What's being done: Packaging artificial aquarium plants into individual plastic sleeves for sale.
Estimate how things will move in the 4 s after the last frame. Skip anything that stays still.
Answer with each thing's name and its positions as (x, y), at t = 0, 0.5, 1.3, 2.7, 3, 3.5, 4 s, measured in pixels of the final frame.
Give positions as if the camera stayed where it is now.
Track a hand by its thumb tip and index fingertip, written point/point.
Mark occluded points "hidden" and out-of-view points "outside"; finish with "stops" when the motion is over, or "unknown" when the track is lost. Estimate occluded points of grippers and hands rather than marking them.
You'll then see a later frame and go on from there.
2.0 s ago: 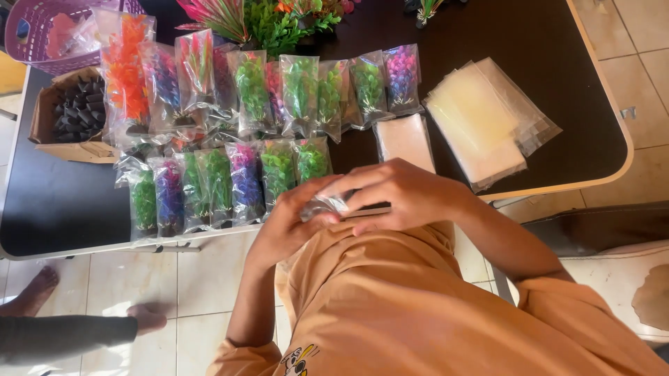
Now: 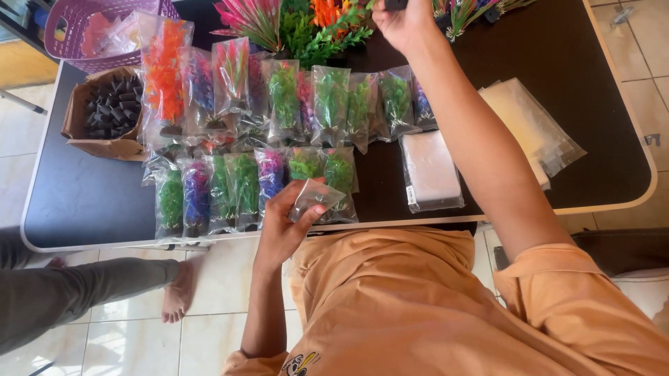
clear plastic sleeve: (316, 200) (351, 199) (399, 221) (400, 222) (398, 221) (393, 222) (388, 223)
pink and green artificial plant: (385, 4) (452, 75) (465, 158) (460, 157) (466, 160) (469, 167) (467, 177)
left hand: (324, 206)/(328, 190) (363, 210)/(360, 189) (411, 240)/(411, 204) (407, 238)/(410, 198) (411, 240)/(411, 194) (409, 237)/(407, 197) (410, 235)/(402, 199)
right hand: outside (448, 123)/(438, 93) (431, 217)/(432, 168) (415, 211)/(433, 164) (411, 217)/(430, 170) (407, 222)/(423, 183) (404, 231)/(420, 187)

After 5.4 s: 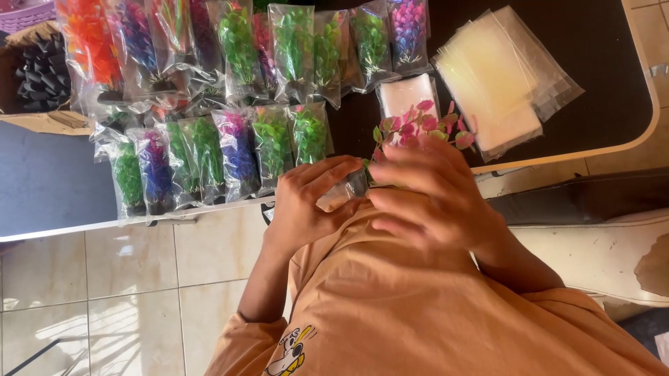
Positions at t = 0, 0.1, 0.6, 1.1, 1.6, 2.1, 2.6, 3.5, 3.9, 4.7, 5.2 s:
pink and green artificial plant: (420, 134) (430, 129) (414, 152) (415, 168) (408, 176) (403, 173) (401, 173) (401, 171) (401, 171) (395, 175) (394, 178)
left hand: (364, 194)/(360, 165) (363, 195)/(358, 165) (362, 197)/(362, 164) (370, 201)/(365, 158) (364, 199)/(363, 163) (360, 197)/(355, 156) (365, 195)/(354, 149) (367, 199)/(353, 155) (365, 198)/(352, 155) (371, 199)/(357, 152) (371, 197)/(362, 156)
right hand: (371, 223)/(379, 197) (361, 207)/(364, 169) (387, 176)/(374, 166) (389, 174)/(376, 180) (379, 194)/(368, 169) (403, 161)/(374, 168) (404, 155)/(370, 162) (409, 161)/(374, 171) (401, 160)/(374, 172) (399, 164)/(365, 168) (399, 166)/(364, 172)

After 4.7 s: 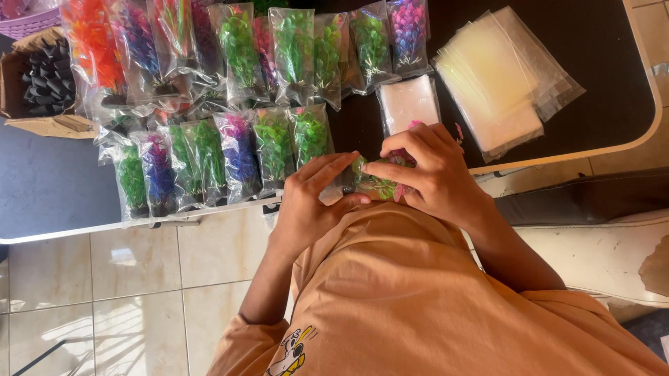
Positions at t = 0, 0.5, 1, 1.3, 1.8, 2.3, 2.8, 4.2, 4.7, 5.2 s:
clear plastic sleeve: (343, 182) (343, 183) (345, 184) (347, 184) (349, 184) (353, 183) (358, 186) (347, 181) (346, 181) (350, 185)
left hand: (371, 199)/(357, 152) (372, 197)/(362, 156) (372, 197)/(363, 157) (369, 199)/(363, 156) (370, 198)/(364, 154) (369, 199)/(365, 154) (377, 201)/(374, 158) (367, 191)/(356, 182) (367, 188)/(356, 180) (372, 196)/(371, 170)
right hand: (399, 164)/(365, 168) (400, 166)/(365, 172) (399, 170)/(361, 168) (398, 167)/(362, 165) (393, 168)/(361, 161) (389, 164)/(380, 169) (387, 166)/(380, 174) (362, 217)/(373, 166) (362, 198)/(374, 165) (382, 180)/(377, 173)

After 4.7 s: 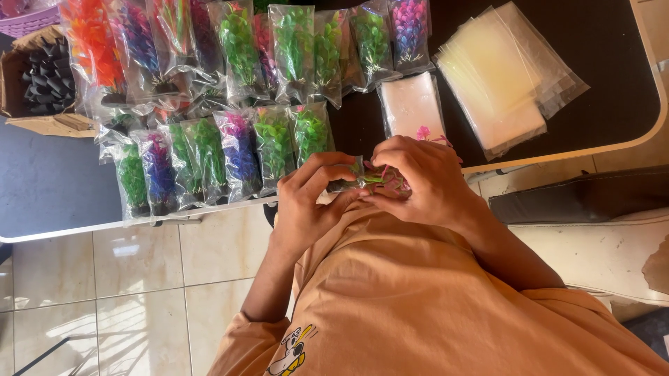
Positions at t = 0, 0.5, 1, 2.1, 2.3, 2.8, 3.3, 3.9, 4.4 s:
clear plastic sleeve: (346, 181) (350, 184) (352, 182) (355, 181) (355, 181) (352, 183) (349, 186) (347, 187) (353, 196)
pink and green artificial plant: (387, 181) (391, 181) (392, 181) (385, 185) (385, 185) (381, 187) (380, 188) (383, 188) (390, 195)
left hand: (367, 187)/(356, 179) (372, 196)/(371, 170) (373, 194)/(365, 174) (366, 192)/(361, 191) (368, 195)/(364, 196) (379, 199)/(364, 165) (376, 213)/(361, 157) (365, 201)/(360, 163) (370, 211)/(373, 180)
right hand: (362, 197)/(374, 164) (382, 179)/(378, 172) (383, 180)/(378, 175) (387, 170)/(370, 175) (386, 170)/(372, 175) (386, 172)/(368, 184) (378, 178)/(368, 190) (374, 230)/(369, 180) (382, 234)/(369, 169)

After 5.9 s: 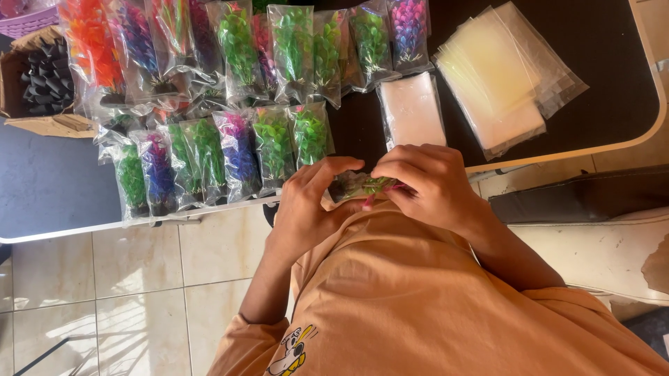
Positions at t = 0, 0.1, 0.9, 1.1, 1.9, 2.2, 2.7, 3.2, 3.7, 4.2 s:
clear plastic sleeve: (348, 187) (350, 188) (348, 190) (347, 191) (349, 194) (346, 203) (348, 199) (339, 193) stops
pink and green artificial plant: (380, 188) (379, 188) (368, 189) (367, 191) (367, 195) (363, 204) (366, 201) (374, 192) (377, 197) (377, 200)
left hand: (374, 206)/(363, 165) (373, 212)/(364, 166) (369, 222)/(364, 172) (362, 209)/(362, 177) (356, 215)/(358, 175) (364, 218)/(360, 189) (370, 217)/(359, 183) (364, 209)/(355, 171) (358, 209)/(353, 178) (364, 207)/(359, 173)
right hand: (379, 178)/(373, 174) (381, 176)/(374, 177) (371, 187)/(370, 189) (370, 187)/(371, 191) (369, 192)/(373, 200) (365, 199)/(369, 210) (369, 194)/(369, 206) (369, 211)/(361, 200) (362, 223)/(358, 175) (374, 191)/(366, 188)

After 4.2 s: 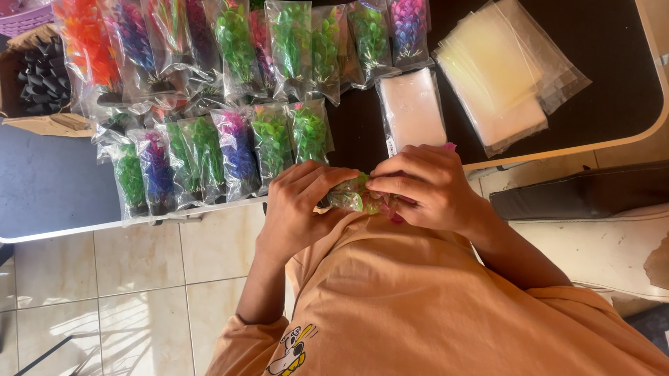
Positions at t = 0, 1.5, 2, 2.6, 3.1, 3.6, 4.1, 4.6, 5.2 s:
clear plastic sleeve: (342, 194) (342, 195) (345, 195) (348, 197) (354, 197) (366, 203) (361, 192) stops
pink and green artificial plant: (376, 198) (374, 199) (375, 199) (376, 199) (387, 191) (394, 195) (392, 189) (390, 189) (388, 194)
left hand: (363, 206)/(358, 172) (364, 216)/(356, 173) (372, 216)/(363, 174) (378, 210)/(368, 172) (375, 209)/(369, 177) (376, 211)/(383, 190) (372, 206)/(375, 172) (379, 208)/(368, 174) (385, 211)/(377, 174)
right hand: (373, 190)/(364, 187) (377, 182)/(363, 192) (380, 177)/(361, 192) (379, 177)/(360, 187) (377, 224)/(383, 178) (376, 218)/(376, 182) (379, 203)/(390, 177) (382, 198)/(397, 182) (374, 200)/(396, 190)

